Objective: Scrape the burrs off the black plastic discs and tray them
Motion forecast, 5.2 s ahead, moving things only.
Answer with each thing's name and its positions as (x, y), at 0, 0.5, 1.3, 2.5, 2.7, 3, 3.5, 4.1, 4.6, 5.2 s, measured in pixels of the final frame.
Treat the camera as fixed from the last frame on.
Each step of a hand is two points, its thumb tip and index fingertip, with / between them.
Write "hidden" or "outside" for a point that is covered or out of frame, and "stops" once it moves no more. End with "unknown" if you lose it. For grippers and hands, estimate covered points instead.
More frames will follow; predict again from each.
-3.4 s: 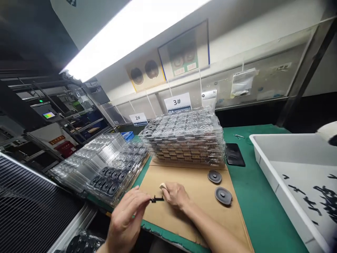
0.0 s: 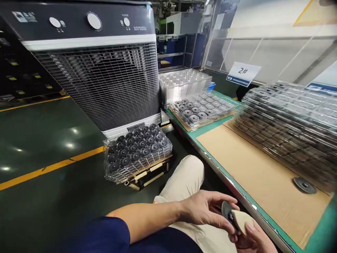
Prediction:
black plastic disc: (230, 215) (211, 186) (208, 188) (214, 187) (215, 197) (216, 185) (216, 186) (214, 193) (215, 197) (215, 207)
cream-colored scraping pad: (220, 193) (227, 192) (230, 188) (227, 199) (230, 193) (227, 199) (234, 195) (234, 195) (235, 194) (225, 199)
left hand: (236, 244)/(238, 204) (217, 188)/(217, 174) (212, 174)/(217, 180) (220, 179)/(222, 177) (220, 182)/(225, 188) (225, 184)/(222, 176) (225, 180)/(223, 174) (222, 179)/(227, 187) (225, 183)/(230, 195) (229, 185)/(232, 207)

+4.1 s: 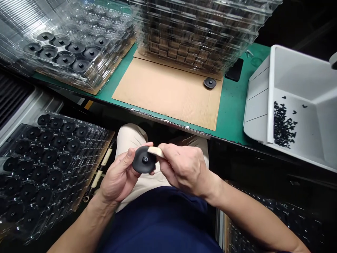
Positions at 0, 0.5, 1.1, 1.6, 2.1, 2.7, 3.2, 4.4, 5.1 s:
black plastic disc: (144, 160) (146, 164) (151, 175) (147, 157) (147, 150) (149, 144) (146, 146) (146, 155) (153, 169)
cream-colored scraping pad: (156, 152) (154, 153) (146, 169) (162, 153) (160, 152) (151, 147) (161, 141) (159, 163) (154, 157)
left hand: (134, 147)/(149, 147) (138, 150)/(155, 153) (146, 147)/(160, 164) (138, 142)/(152, 142) (137, 145)/(144, 134) (149, 155)/(144, 131) (138, 149)/(138, 131) (138, 143)/(150, 139) (149, 150)/(160, 159)
right hand: (160, 161)/(159, 159) (160, 159)/(160, 158) (158, 166)/(150, 162) (168, 156)/(172, 160) (163, 157)/(167, 158) (157, 156)/(161, 161) (165, 151)/(167, 155) (166, 163)/(171, 165) (163, 162)/(165, 162)

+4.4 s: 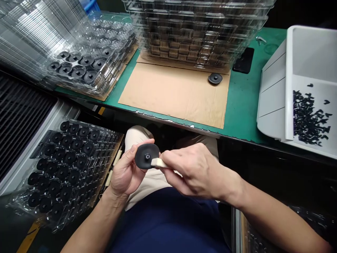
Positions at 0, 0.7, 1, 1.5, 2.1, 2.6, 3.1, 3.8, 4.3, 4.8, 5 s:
black plastic disc: (147, 156) (154, 169) (149, 153) (153, 150) (154, 149) (153, 141) (151, 152) (153, 153) (160, 157) (166, 157) (165, 154)
cream-colored scraping pad: (159, 163) (154, 157) (164, 154) (166, 145) (160, 143) (161, 150) (169, 146) (171, 150) (179, 132) (207, 98) (204, 99)
left hand: (139, 144)/(151, 140) (150, 151)/(161, 159) (141, 140)/(155, 138) (142, 140)/(152, 135) (147, 144)/(152, 134) (148, 145)/(144, 129) (140, 139)/(152, 135) (142, 139)/(156, 137) (151, 142)/(165, 141) (162, 148)/(168, 138) (162, 143)/(166, 138)
right hand: (166, 164)/(172, 165) (162, 162)/(165, 162) (170, 157)/(174, 159) (169, 153)/(175, 156) (164, 151)/(168, 155) (168, 155)/(173, 159) (173, 150)/(181, 155) (176, 154)/(183, 161) (182, 136)/(187, 141) (206, 98)/(210, 107) (203, 101)/(206, 107)

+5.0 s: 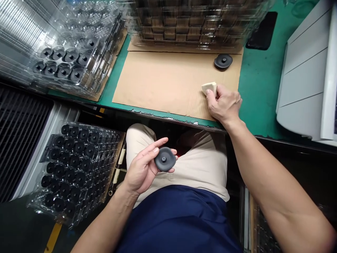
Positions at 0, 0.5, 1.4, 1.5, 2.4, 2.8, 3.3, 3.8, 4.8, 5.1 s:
black plastic disc: (165, 160) (169, 162) (173, 159) (173, 160) (167, 164) (167, 164) (166, 166) (165, 164) (166, 169) (165, 169)
left hand: (160, 148)/(166, 139) (176, 153)/(180, 149) (181, 163)/(182, 145) (182, 162)/(182, 148) (176, 149)/(180, 154) (177, 150)/(180, 154) (176, 148)/(180, 154) (172, 145)/(178, 151) (173, 150)/(181, 152) (173, 150)/(180, 152)

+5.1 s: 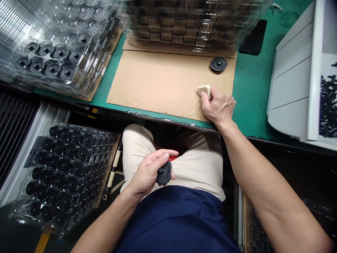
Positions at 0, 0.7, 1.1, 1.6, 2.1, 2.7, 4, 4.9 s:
black plastic disc: (163, 172) (163, 172) (162, 172) (165, 168) stops

